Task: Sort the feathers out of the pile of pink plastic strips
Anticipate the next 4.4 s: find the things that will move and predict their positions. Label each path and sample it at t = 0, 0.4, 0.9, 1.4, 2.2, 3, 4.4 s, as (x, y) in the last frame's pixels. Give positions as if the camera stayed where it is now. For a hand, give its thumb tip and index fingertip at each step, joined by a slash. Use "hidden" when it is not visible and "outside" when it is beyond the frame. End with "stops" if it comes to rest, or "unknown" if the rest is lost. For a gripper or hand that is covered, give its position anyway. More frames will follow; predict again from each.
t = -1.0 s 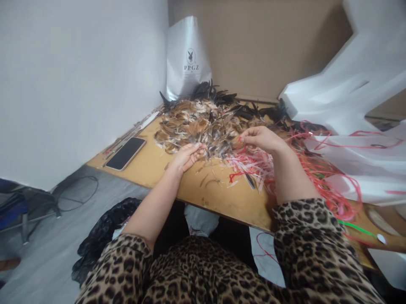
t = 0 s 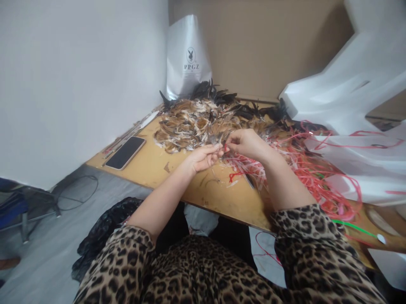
small bunch of brown feathers: (222, 141) (222, 145) (217, 147) (214, 147) (213, 144) (214, 147) (209, 140)
left hand: (219, 148)/(222, 147) (215, 150)/(216, 148) (209, 155)/(211, 154) (207, 154)/(209, 153) (202, 147)/(205, 146) (209, 152)/(210, 153) (209, 151)/(209, 153)
right hand: (229, 146)/(228, 148) (231, 145)/(229, 147) (237, 158)/(239, 157) (215, 154)/(212, 152) (220, 148)/(222, 149) (218, 149)/(217, 152) (209, 153)/(211, 155)

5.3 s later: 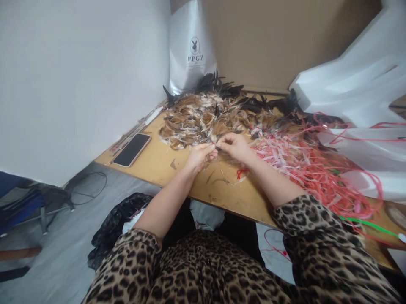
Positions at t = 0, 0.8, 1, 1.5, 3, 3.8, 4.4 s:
small bunch of brown feathers: (218, 141) (217, 148) (229, 156) (221, 138) (221, 149) (219, 148) (215, 148)
left hand: (216, 146)/(216, 149) (222, 157)/(218, 162) (224, 162)/(222, 164) (217, 151)/(216, 153) (220, 153)/(218, 154) (216, 151)/(215, 149) (209, 147)/(208, 143)
right hand: (216, 145)/(218, 146) (217, 152)/(220, 154) (224, 154)/(224, 156) (216, 147)/(217, 149) (219, 153)/(224, 155) (222, 155)/(221, 154) (214, 156)/(215, 155)

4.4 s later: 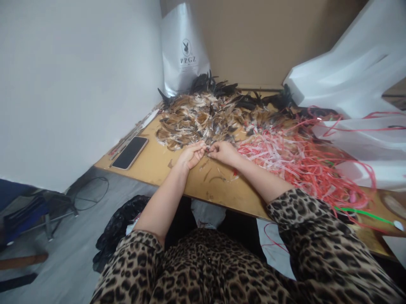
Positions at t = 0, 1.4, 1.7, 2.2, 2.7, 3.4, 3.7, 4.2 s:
left hand: (204, 146)/(203, 142) (212, 154)/(212, 151) (212, 153)/(212, 152) (214, 153)/(212, 152) (211, 151)/(209, 150) (214, 154)/(211, 151) (211, 156)/(212, 151) (208, 153)/(213, 150)

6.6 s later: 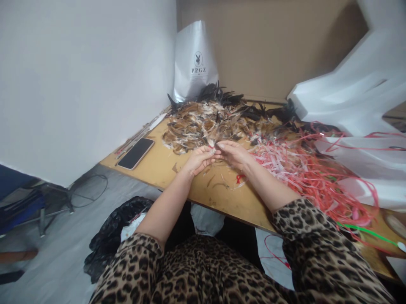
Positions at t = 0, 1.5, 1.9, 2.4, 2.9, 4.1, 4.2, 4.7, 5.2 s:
small bunch of brown feathers: (217, 144) (217, 140) (216, 141) (215, 140) (216, 141) (259, 129) (259, 129) hidden hidden
left hand: (214, 153)/(213, 152) (218, 153)/(214, 153) (218, 153)/(214, 154) (218, 152)/(214, 153) (217, 152)/(214, 153) (218, 150)/(218, 151) (217, 149)/(218, 151) (204, 144)/(205, 144) (195, 144)/(197, 144)
right hand: (220, 146)/(219, 145) (217, 150)/(220, 151) (216, 150)/(219, 152) (216, 148)/(219, 151) (217, 149)/(219, 153) (262, 133)/(262, 134) (262, 132)/(262, 133) (251, 128)/(250, 128) (215, 147)/(213, 148)

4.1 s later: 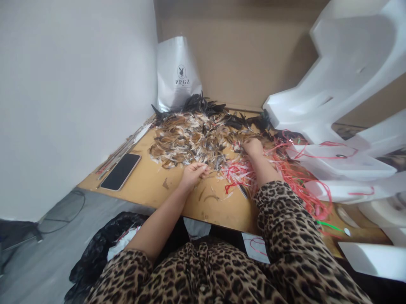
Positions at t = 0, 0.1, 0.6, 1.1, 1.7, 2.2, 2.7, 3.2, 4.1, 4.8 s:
small bunch of brown and white feathers: hidden hidden hidden hidden (202, 155) (201, 161) (197, 160) (201, 161) (198, 163) (197, 162)
left hand: (207, 167)/(207, 167) (207, 166)/(207, 167) (194, 162)/(194, 160) (185, 162)/(186, 161) (187, 162)/(189, 162) (194, 164)/(199, 168) (198, 168)/(199, 169) (202, 170)/(202, 173) (198, 170)/(199, 170) (198, 168)/(198, 169)
right hand: (244, 144)/(244, 145) (245, 144)/(244, 144) (235, 144)/(234, 144) (204, 162)/(202, 163) (204, 157)/(202, 158) (205, 161)/(200, 159) (204, 164)/(200, 160) (204, 159)/(204, 162) (200, 165)/(199, 165) (201, 164)/(199, 163)

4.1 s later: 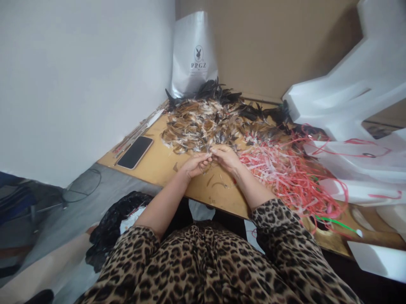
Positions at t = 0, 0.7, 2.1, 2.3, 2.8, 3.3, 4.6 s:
left hand: (209, 156)/(210, 157) (209, 154)/(209, 155) (207, 154)/(209, 153) (208, 155)/(210, 154) (212, 157)/(212, 159) (208, 152)/(208, 154) (197, 148)/(197, 147)

